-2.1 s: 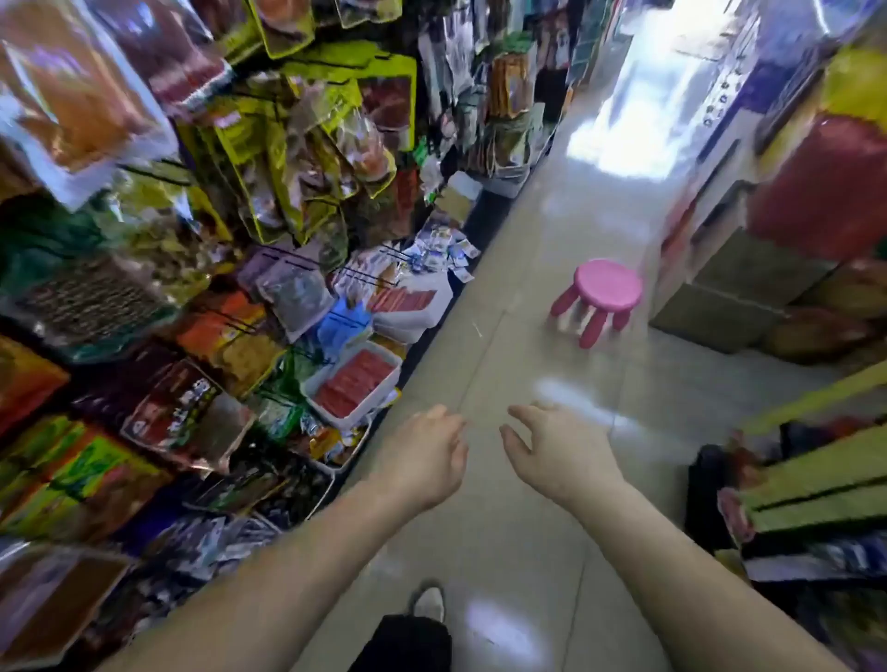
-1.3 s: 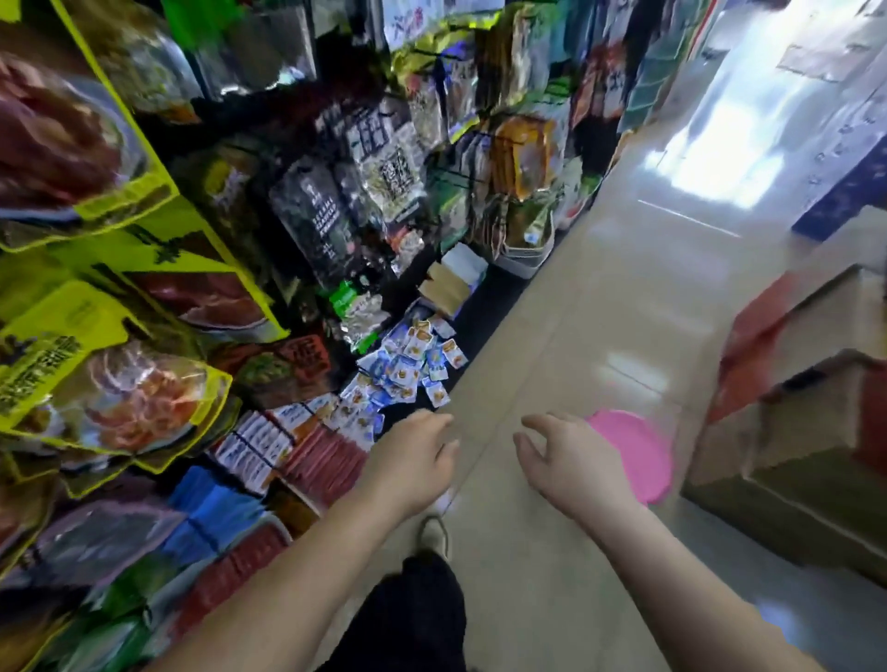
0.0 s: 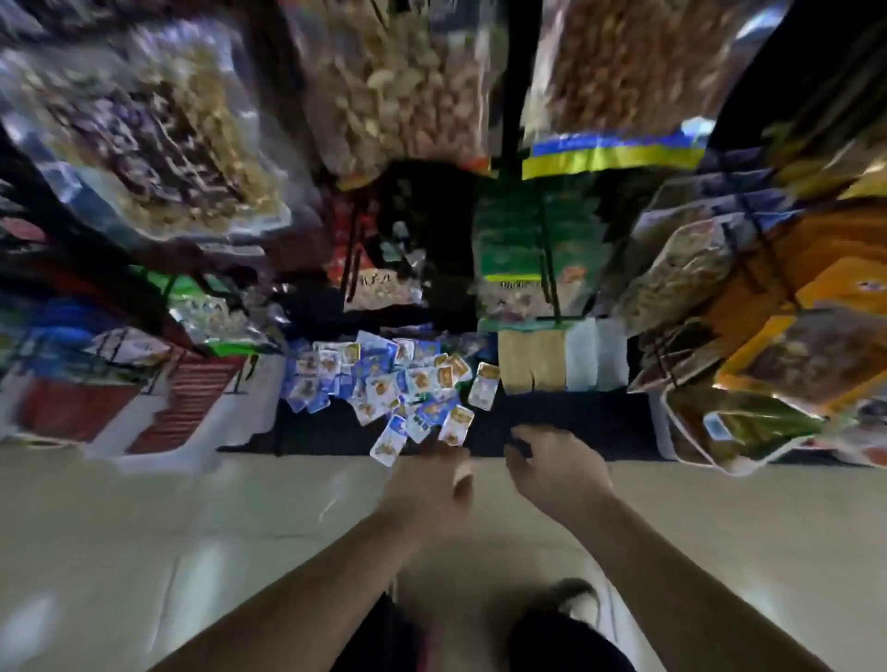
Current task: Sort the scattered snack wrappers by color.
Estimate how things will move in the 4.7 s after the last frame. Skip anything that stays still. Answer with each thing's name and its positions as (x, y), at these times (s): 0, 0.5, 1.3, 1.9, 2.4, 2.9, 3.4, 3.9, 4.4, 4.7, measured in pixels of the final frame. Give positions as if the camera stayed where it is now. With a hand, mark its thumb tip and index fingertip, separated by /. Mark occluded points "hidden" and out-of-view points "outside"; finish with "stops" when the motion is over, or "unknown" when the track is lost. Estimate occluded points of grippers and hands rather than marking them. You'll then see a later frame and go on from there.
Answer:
white and blue snack packet: (389, 441) (389, 441) (389, 441) (389, 441) (391, 435) (393, 429) (399, 395) (420, 414) (436, 404) (440, 425)
left hand: (472, 475)/(470, 452) (449, 463)/(446, 446) (425, 458)/(422, 427) (451, 439)/(453, 409) (412, 432)/(407, 420) (396, 425)/(387, 425) (392, 391)/(388, 403) (395, 392)/(393, 365) (418, 409)/(412, 387) (423, 412)/(407, 379)
right hand: (509, 445)/(512, 446) (470, 459)/(475, 461) (444, 458)/(455, 451) (461, 406)/(472, 389) (435, 429)/(439, 393) (420, 421)/(422, 389) (438, 403)/(446, 376) (421, 421)/(421, 397) (444, 408)/(448, 396) (433, 424)/(441, 394)

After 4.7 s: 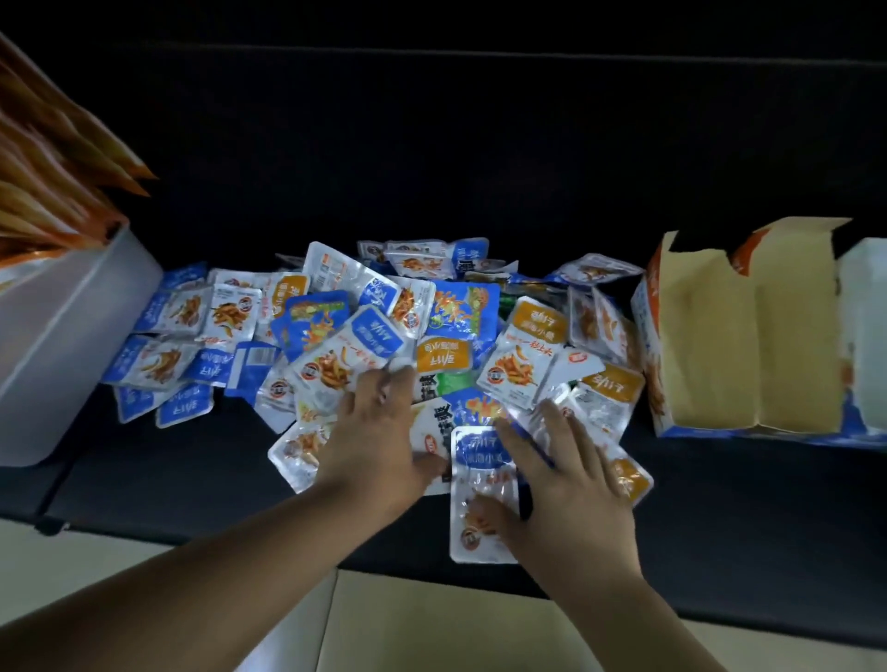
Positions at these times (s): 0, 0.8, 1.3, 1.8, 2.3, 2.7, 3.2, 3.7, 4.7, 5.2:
white and blue snack packet: (484, 495) (529, 509) (542, 508) (542, 508) (542, 508) (542, 508) (542, 508) (542, 508) (542, 508) (537, 474)
bunch of blue konjac packets: hidden (423, 381) (522, 404) (562, 414) (580, 428) (577, 410) (536, 452) (751, 538) outside outside
blue konjac snack packet: hidden (457, 475) (457, 475) (468, 472) (473, 429) (423, 379) (558, 432) (792, 535) outside outside
left hand: (444, 455)/(411, 364) (388, 336)/(405, 328) (469, 380)/(482, 376) (466, 410)/(475, 401) (462, 458)/(448, 443) (418, 361)/(420, 342) (553, 384)/(513, 364) (782, 560)/(785, 515) (577, 510)/(567, 453) (508, 459)/(521, 455)
right hand: (472, 494)/(500, 410) (493, 435)/(534, 395) (525, 405)/(519, 377) (569, 415)/(574, 399) (593, 429)/(612, 383) (587, 421)/(607, 363) (571, 434)/(584, 383) (844, 566)/(886, 487) (725, 507)/(714, 471) (559, 497)/(577, 439)

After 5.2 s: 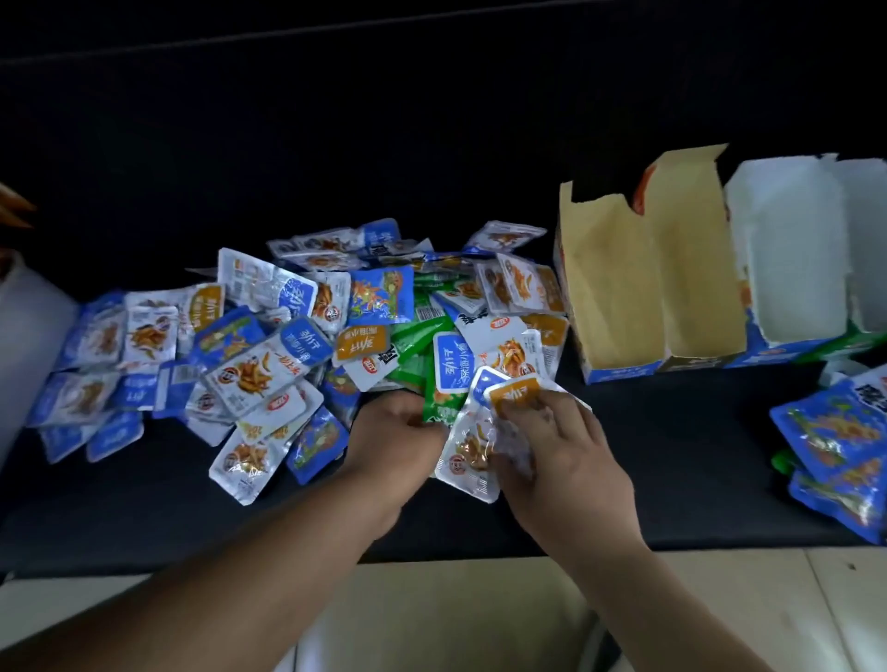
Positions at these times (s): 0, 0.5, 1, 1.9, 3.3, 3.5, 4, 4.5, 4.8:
green konjac snack packet: (441, 399) (403, 423) (522, 399) (497, 344) outside outside hidden hidden hidden
green konjac snack packets: hidden (407, 338) (429, 336) (466, 398) (761, 409) (772, 424) stops
bunch of green konjac packets: hidden hidden hidden hidden hidden hidden (431, 342) (423, 359) (397, 333)
left hand: (439, 431)/(449, 425) (398, 401)/(407, 377) (431, 370)/(410, 297) (450, 385)/(451, 367) (634, 441)/(636, 393) (549, 439)/(556, 405) (424, 397)/(415, 310) (380, 409)/(378, 409) (353, 301)/(366, 299)
right hand: (493, 459)/(504, 400) (423, 447)/(425, 366) (527, 405)/(533, 400) (520, 360)/(504, 369) (802, 431)/(862, 426) (689, 422)/(690, 409) (441, 461)/(478, 330) (439, 439)/(478, 354) (438, 408)/(489, 324)

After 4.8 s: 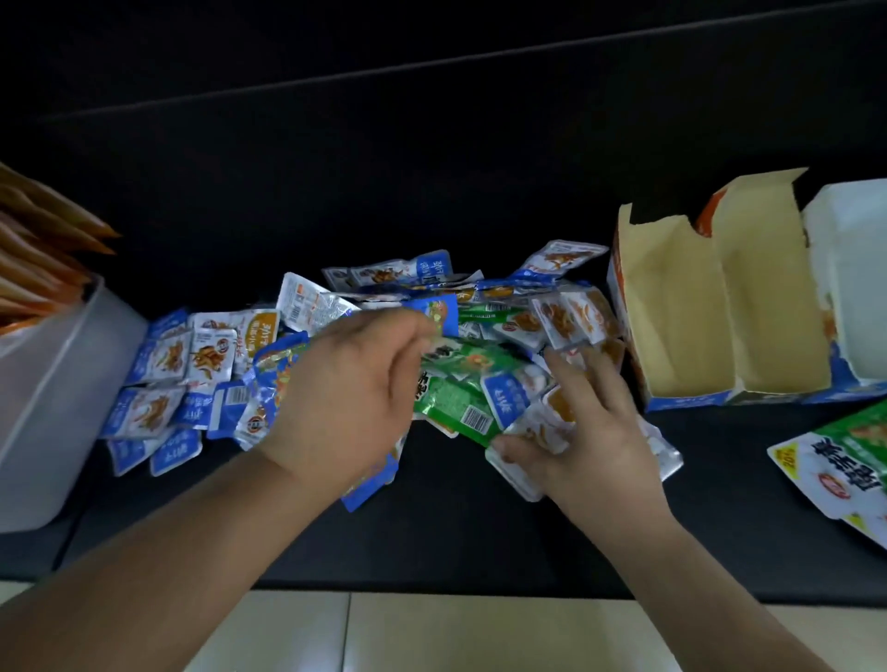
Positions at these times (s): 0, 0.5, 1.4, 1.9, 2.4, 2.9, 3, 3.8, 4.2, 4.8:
bunch of green konjac packets: (457, 363) (532, 403) (607, 463) (633, 435) (849, 461) (794, 458) (784, 461) (861, 458) (853, 462) (853, 462)
green konjac snack packet: hidden (459, 408) (489, 382) (552, 422) outside outside outside outside outside outside
white and blue snack packet: (336, 405) (336, 405) (336, 405) (336, 405) (336, 405) (336, 405) (336, 405) (336, 405) (405, 477) (420, 496)
white and blue snack packet: hidden hidden hidden hidden (569, 459) (569, 459) (569, 459) (509, 437) (513, 453) (513, 453)
white and orange snack packet: hidden hidden hidden hidden (643, 450) (643, 450) (673, 469) (643, 493) (604, 457) (528, 439)
left hand: (417, 332)/(428, 329) (461, 311)/(436, 271) (455, 415)/(468, 402) (524, 364)/(530, 388) (865, 535)/(831, 470) (767, 516)/(777, 478) (749, 565)/(748, 501) (638, 557)/(659, 505) (550, 574)/(553, 488) (413, 525)/(398, 488)
right hand: (494, 438)/(545, 353) (540, 416)/(547, 402) (598, 457)/(626, 408) (640, 433)/(656, 384) outside (842, 556)/(880, 483) (824, 541)/(865, 477) (833, 480)/(880, 429) (598, 563)/(595, 486) (522, 509)/(537, 451)

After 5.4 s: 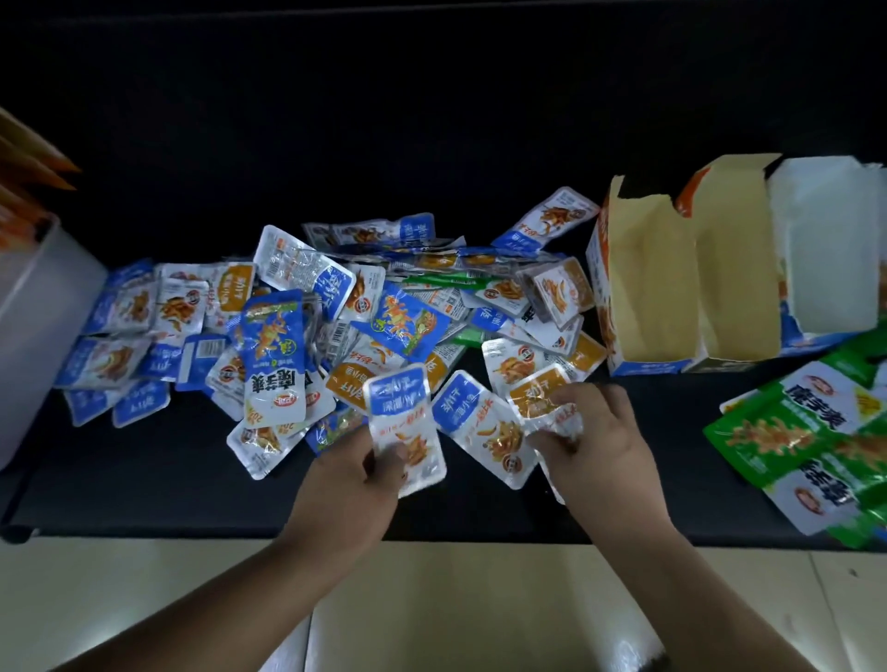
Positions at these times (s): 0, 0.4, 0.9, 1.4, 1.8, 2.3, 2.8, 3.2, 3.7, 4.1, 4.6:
white and blue snack packet: (406, 430) (468, 437) (492, 424) (421, 398) outside (45, 386) (153, 309) (239, 344) (89, 339) (67, 369) hidden
white and blue snack packet: (485, 428) (495, 447) (467, 435) hidden hidden hidden hidden hidden hidden hidden hidden
white and orange snack packet: (550, 420) (543, 446) (534, 471) (445, 485) (48, 574) (82, 466) (133, 389) (222, 447) (100, 408) (20, 433) hidden
left hand: (402, 446)/(397, 459) (450, 447)/(443, 440) (483, 435)/(466, 408) (430, 408)/(437, 399) (79, 456)/(64, 373) (69, 420)/(65, 388) (144, 318)/(142, 321) (244, 367)/(238, 329) (78, 331)/(62, 300) (207, 448)/(183, 377) (171, 452)/(180, 380)
right hand: (534, 438)/(552, 398) (545, 452)/(544, 407) (536, 456)/(523, 412) (462, 426)/(482, 355) outside/(55, 318) (102, 368)/(103, 333) (206, 366)/(218, 328) (257, 369)/(218, 300) (232, 378)/(241, 318) (178, 428)/(190, 368) (254, 413)/(254, 375)

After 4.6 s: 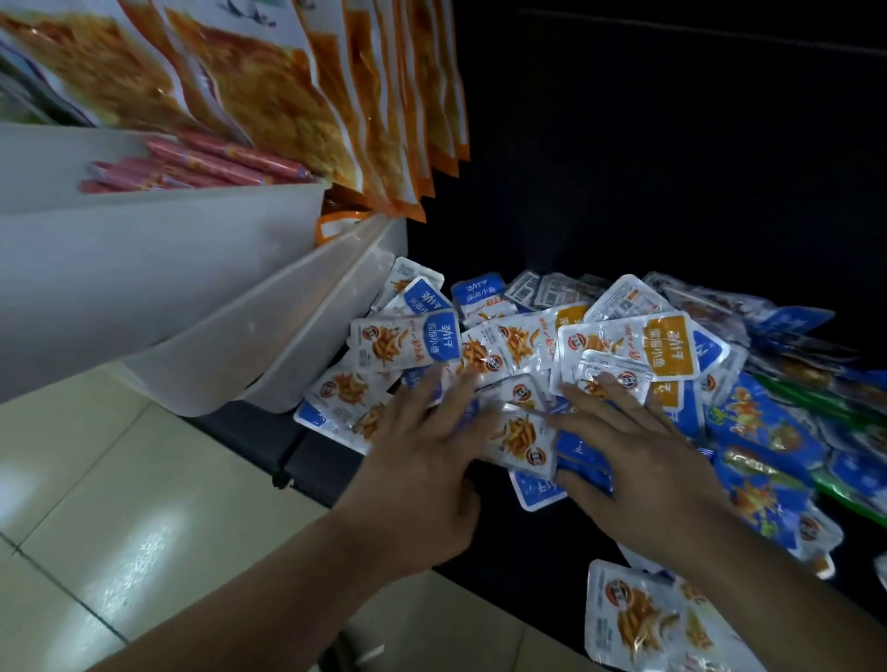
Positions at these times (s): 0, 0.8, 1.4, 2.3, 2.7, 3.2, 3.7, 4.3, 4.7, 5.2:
white and orange snack packet: hidden hidden hidden (538, 401) (596, 419) (583, 420) (604, 435) (608, 403) (579, 416) (533, 436)
left hand: (467, 476)/(487, 398) (530, 493)/(522, 433) outside/(673, 612) (555, 493)/(556, 435) (488, 419)/(500, 367) (496, 411)/(506, 345) (478, 379)/(488, 371) (551, 396)/(520, 322) (494, 350)/(514, 313) (456, 309)/(467, 293)
right hand: (560, 470)/(546, 418) (561, 519)/(564, 425) (670, 513)/(678, 403) (611, 483)/(612, 429) (569, 470)/(578, 405) (552, 456)/(559, 388) (568, 456)/(581, 377) (635, 508)/(595, 433) (590, 434)/(583, 389) (554, 369)/(584, 316)

